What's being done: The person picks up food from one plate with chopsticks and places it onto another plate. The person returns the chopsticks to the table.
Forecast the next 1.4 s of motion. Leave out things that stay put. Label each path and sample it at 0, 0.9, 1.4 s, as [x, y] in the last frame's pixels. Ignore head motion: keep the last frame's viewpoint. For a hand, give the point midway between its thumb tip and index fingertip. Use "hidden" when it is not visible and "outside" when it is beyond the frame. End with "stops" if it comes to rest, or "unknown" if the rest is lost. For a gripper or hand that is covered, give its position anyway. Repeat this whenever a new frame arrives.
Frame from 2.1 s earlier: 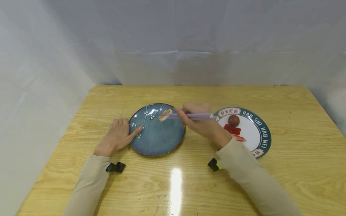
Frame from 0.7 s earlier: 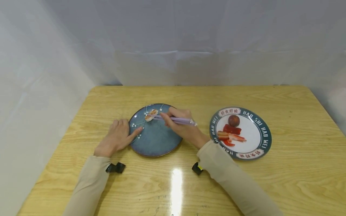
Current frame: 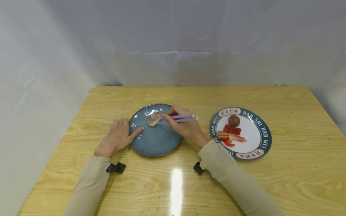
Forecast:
pair of purple chopsticks: [175, 118] [177, 116] [190, 108]
right hand: [161, 118] [165, 115] [176, 106]

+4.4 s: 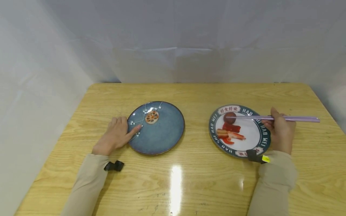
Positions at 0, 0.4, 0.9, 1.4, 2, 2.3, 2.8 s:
pair of purple chopsticks: [273, 118] [274, 118] [270, 116] [270, 116] [268, 114] [267, 114] [264, 112]
dark red meatball: [230, 118] [230, 118] [227, 118] [228, 118] [226, 115] [224, 115] [222, 114]
right hand: [265, 110] [268, 109] [258, 108] [262, 107] [263, 106] [261, 105] [258, 104]

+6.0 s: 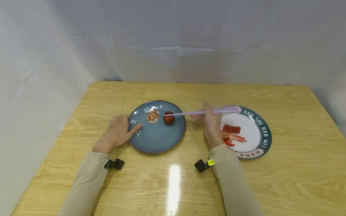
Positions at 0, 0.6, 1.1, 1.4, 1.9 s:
pair of purple chopsticks: [202, 112] [201, 112] [202, 110] [205, 109] [209, 107]

